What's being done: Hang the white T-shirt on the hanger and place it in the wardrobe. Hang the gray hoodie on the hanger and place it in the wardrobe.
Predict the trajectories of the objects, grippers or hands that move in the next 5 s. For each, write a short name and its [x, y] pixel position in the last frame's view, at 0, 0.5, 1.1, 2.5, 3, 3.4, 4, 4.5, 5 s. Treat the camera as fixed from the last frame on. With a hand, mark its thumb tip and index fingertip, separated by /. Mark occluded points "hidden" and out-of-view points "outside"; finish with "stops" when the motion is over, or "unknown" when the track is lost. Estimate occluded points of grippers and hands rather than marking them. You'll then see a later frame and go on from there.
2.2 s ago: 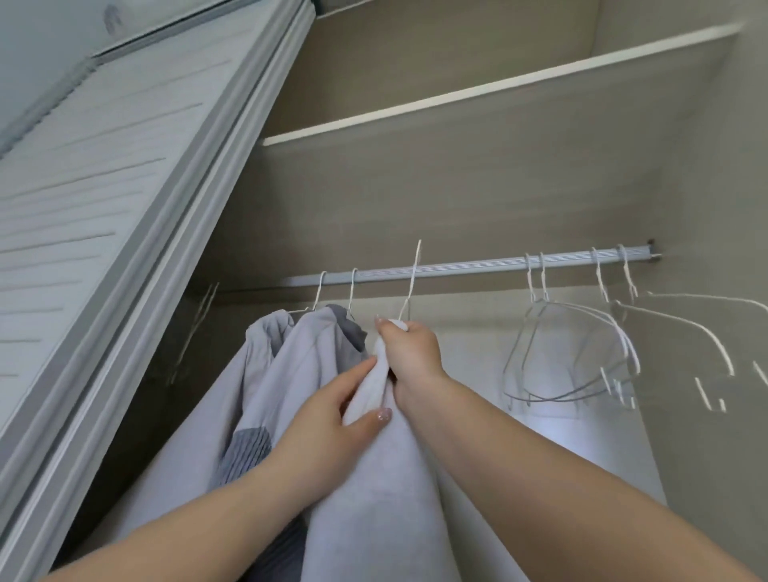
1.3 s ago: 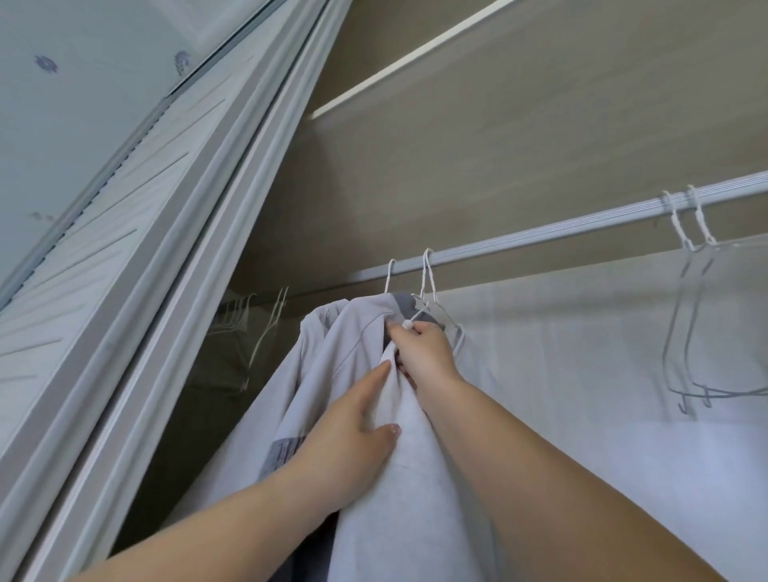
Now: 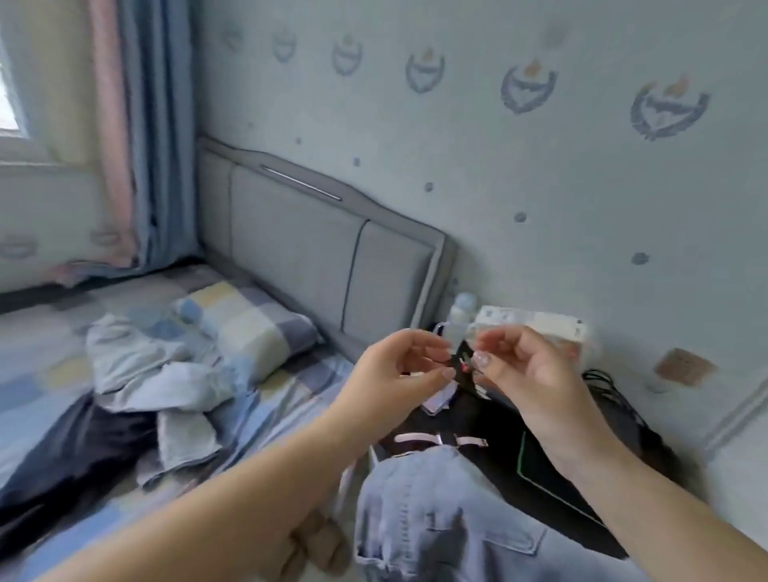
left hand: [449, 373]/[451, 353] [50, 414]/[39, 400] outside outside outside outside outside outside outside
right hand: [473, 358]/[469, 338] [66, 383]/[68, 373] outside outside outside outside outside outside outside

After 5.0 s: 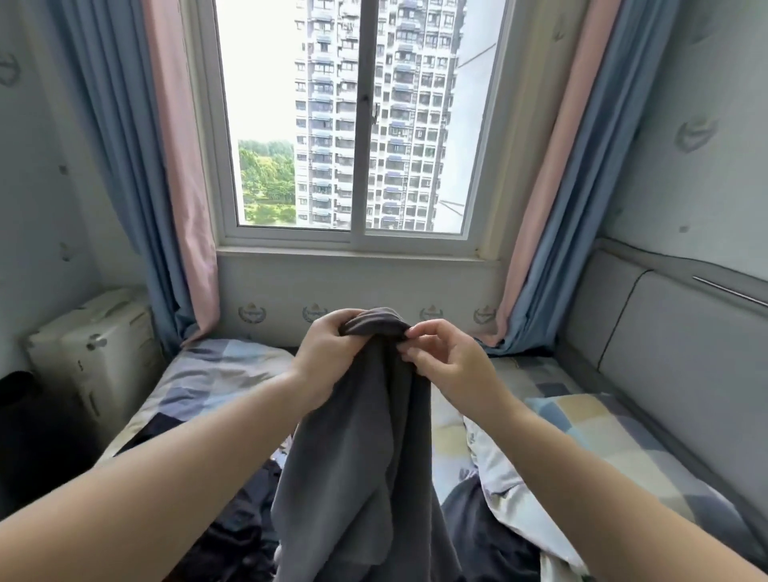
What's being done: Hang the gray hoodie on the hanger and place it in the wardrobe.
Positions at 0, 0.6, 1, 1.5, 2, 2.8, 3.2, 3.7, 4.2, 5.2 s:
gray printed T-shirt: [366, 456] [328, 436] [368, 451] [475, 485] hidden hidden hidden hidden hidden hidden
left hand: [373, 329]/[383, 320] [340, 304]/[343, 297] [357, 381]/[365, 373] [447, 463]/[457, 418] unknown
right hand: [407, 349]/[406, 336] [371, 360]/[375, 360] [436, 307]/[442, 300] [591, 353]/[592, 347] unknown

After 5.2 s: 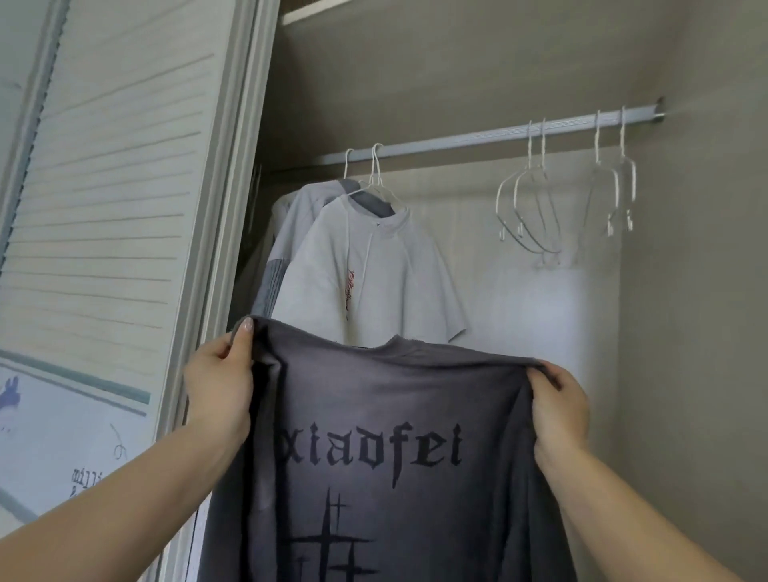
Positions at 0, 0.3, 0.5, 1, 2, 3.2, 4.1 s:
gray printed T-shirt: [384, 462] [391, 413] [379, 391] [373, 363] [370, 358] [335, 552] [320, 578]
white wire hanger: [521, 204] [521, 204] [521, 204] [524, 196] [512, 202] [440, 405] [417, 460]
left hand: [245, 318]/[261, 349] [300, 287]/[312, 307] [349, 284]/[361, 305] [362, 285]/[375, 306] [367, 324]/[371, 330] [357, 417]/[347, 432] [373, 424]/[367, 441]
right hand: [530, 371]/[525, 360] [528, 383]/[514, 362] [483, 316]/[472, 294] [508, 193]/[507, 170] [488, 194]/[481, 207] [521, 435]/[496, 431] [516, 480]/[492, 477]

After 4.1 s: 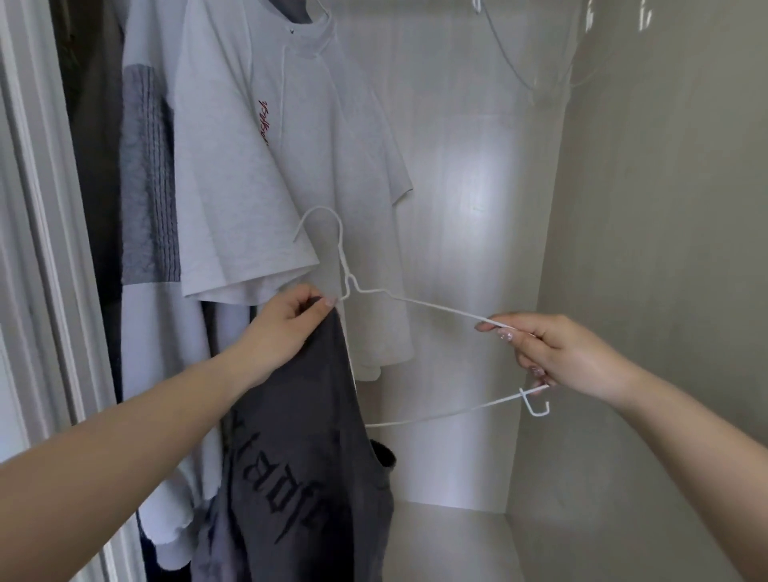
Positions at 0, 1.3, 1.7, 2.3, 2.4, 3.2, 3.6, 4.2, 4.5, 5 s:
gray printed T-shirt: [300, 462] [309, 535] [346, 511] [391, 511] [397, 517] [435, 490] [437, 487] [421, 459] [426, 444] [417, 372]
white wire hanger: [378, 330] [308, 370] [293, 401] [370, 380] [370, 383] [429, 338] [426, 342] [416, 301] [419, 286] [402, 228]
left hand: [331, 300]/[326, 319] [287, 333]/[251, 364] [300, 386]/[285, 408] [334, 401]/[322, 408] [327, 404]/[317, 412] [330, 362]/[323, 391] [334, 368]/[309, 379] [321, 323]/[331, 328] [327, 306]/[334, 316] [392, 255]/[406, 250]
right hand: [500, 330]/[475, 331] [409, 507]/[428, 498] [465, 430]/[474, 425] [464, 401]/[454, 395] [468, 403]/[459, 399] [504, 364]/[495, 367] [501, 364]/[495, 367] [513, 344]/[506, 348] [511, 336]/[504, 345] [420, 252]/[420, 272]

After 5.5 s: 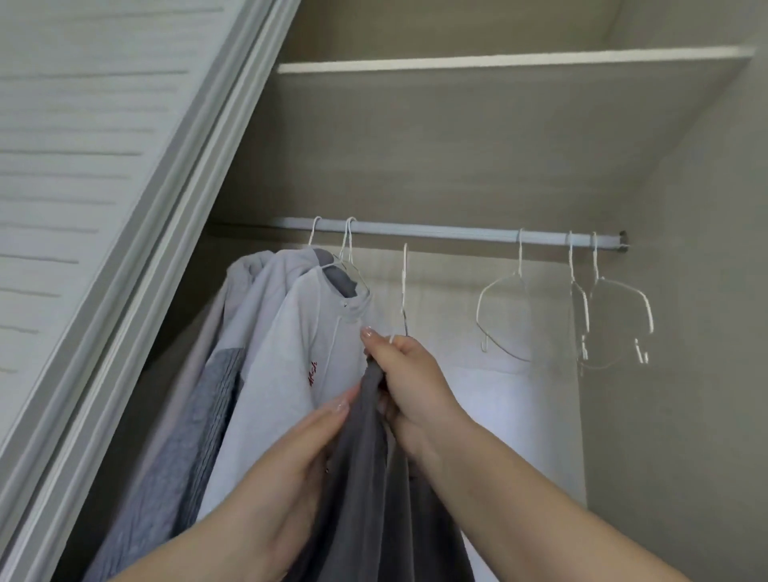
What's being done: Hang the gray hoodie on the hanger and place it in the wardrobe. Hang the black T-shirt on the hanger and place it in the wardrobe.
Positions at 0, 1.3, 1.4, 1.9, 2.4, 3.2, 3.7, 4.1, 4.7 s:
gray printed T-shirt: [378, 498] [320, 396] [316, 418] outside stops
white wire hanger: [404, 330] [340, 268] [340, 268] hidden hidden hidden hidden hidden hidden
left hand: [381, 402]/[401, 387] [280, 347]/[292, 333] [274, 351]/[288, 339] outside unknown
right hand: [358, 328]/[372, 354] [288, 292]/[310, 277] [280, 313]/[298, 292] outside unknown

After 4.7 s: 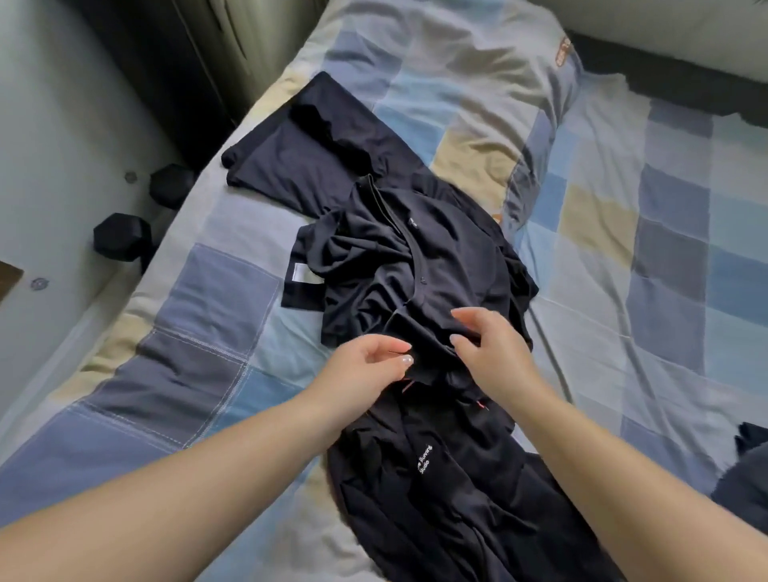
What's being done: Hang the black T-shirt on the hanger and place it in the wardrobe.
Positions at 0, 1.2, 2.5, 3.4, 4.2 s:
black T-shirt: [408, 270] outside hidden hidden hidden

